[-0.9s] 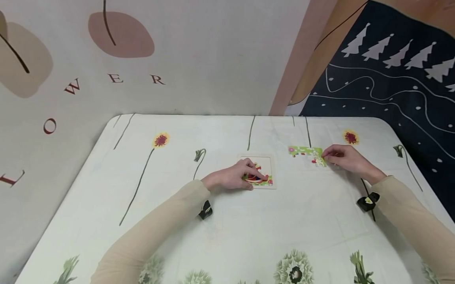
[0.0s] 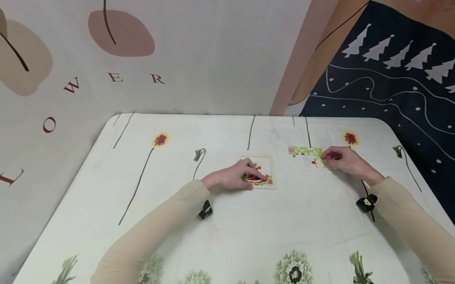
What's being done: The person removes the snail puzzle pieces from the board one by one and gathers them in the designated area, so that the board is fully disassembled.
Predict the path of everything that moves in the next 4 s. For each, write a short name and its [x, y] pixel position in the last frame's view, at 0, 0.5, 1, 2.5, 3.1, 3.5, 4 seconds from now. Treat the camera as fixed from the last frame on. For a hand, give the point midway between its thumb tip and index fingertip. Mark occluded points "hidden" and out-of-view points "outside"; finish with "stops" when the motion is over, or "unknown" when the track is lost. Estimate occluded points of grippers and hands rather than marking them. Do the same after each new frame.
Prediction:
left hand: [253, 185] [252, 184] [240, 177] [238, 178] [241, 178] [244, 175] [244, 176]
right hand: [317, 161] [316, 156] [297, 157] [252, 166] stops

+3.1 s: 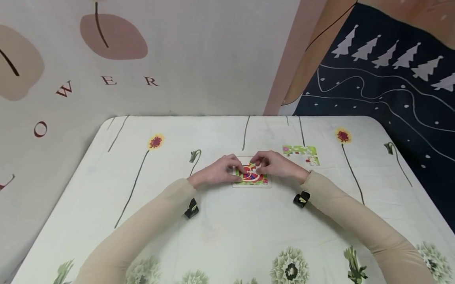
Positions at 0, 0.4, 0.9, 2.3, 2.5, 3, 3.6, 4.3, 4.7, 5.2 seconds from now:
red and yellow striped puzzle center piece: [252, 169] [253, 169] [253, 168] [263, 159] [268, 159] [278, 158] [291, 155] [301, 157] stops
right hand: [247, 167] [247, 168] [247, 167] [261, 153] [267, 152] [276, 151] [288, 148] [295, 151] stops

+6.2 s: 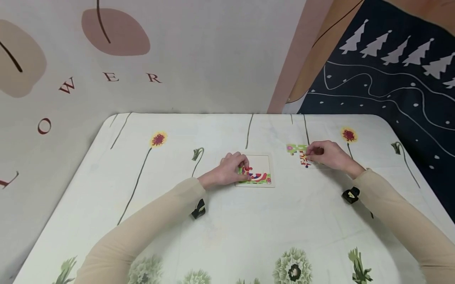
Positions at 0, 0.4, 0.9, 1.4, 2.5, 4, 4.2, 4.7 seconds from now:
puzzle edge piece with red snail head: [245, 169] [245, 169] [245, 169] [245, 169] [246, 168] [248, 165] [252, 164] [265, 161]
left hand: [243, 175] [242, 176] [233, 177] [233, 181] stops
right hand: [301, 157] [302, 156] [289, 157] [274, 159] [246, 166] [246, 161] [249, 160] [263, 156]

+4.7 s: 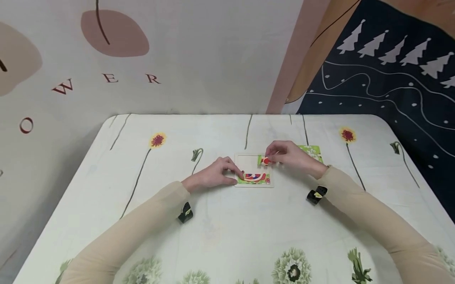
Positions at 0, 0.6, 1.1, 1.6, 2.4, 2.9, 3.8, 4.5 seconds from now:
puzzle edge piece with red snail head: [264, 161] [282, 156] [290, 157] [293, 159] [292, 159] [293, 159] hidden [296, 154]
left hand: [233, 181] [233, 181] [233, 181] [233, 181] [233, 181] [233, 181] [246, 177] [249, 177]
right hand: [262, 156] [279, 153] [287, 152] [290, 155] [290, 156] [289, 155] [275, 167] [263, 171]

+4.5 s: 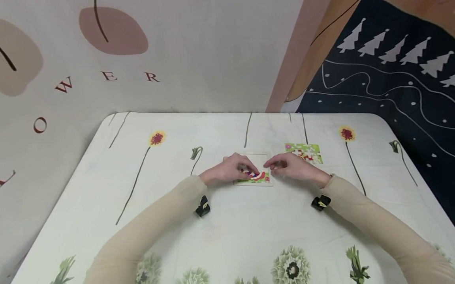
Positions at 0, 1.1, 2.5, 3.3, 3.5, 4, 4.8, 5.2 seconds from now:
green and red puzzle corner piece with snail tail: [264, 177] [264, 177] [268, 176] [287, 173] [292, 172] [308, 168] [320, 168] [321, 168]
right hand: [263, 169] [262, 172] [265, 170] [284, 166] [289, 166] [304, 162] [316, 162] [316, 163]

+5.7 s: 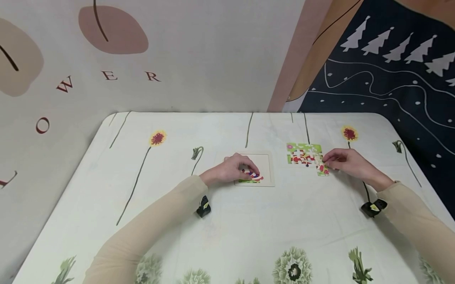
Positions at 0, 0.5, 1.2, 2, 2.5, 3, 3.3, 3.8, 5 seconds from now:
left hand: [249, 176] [249, 177] [247, 175] [237, 175] stops
right hand: [318, 163] [317, 164] [315, 163] [284, 161] [267, 164] [257, 171] [255, 174] [254, 174] [260, 170]

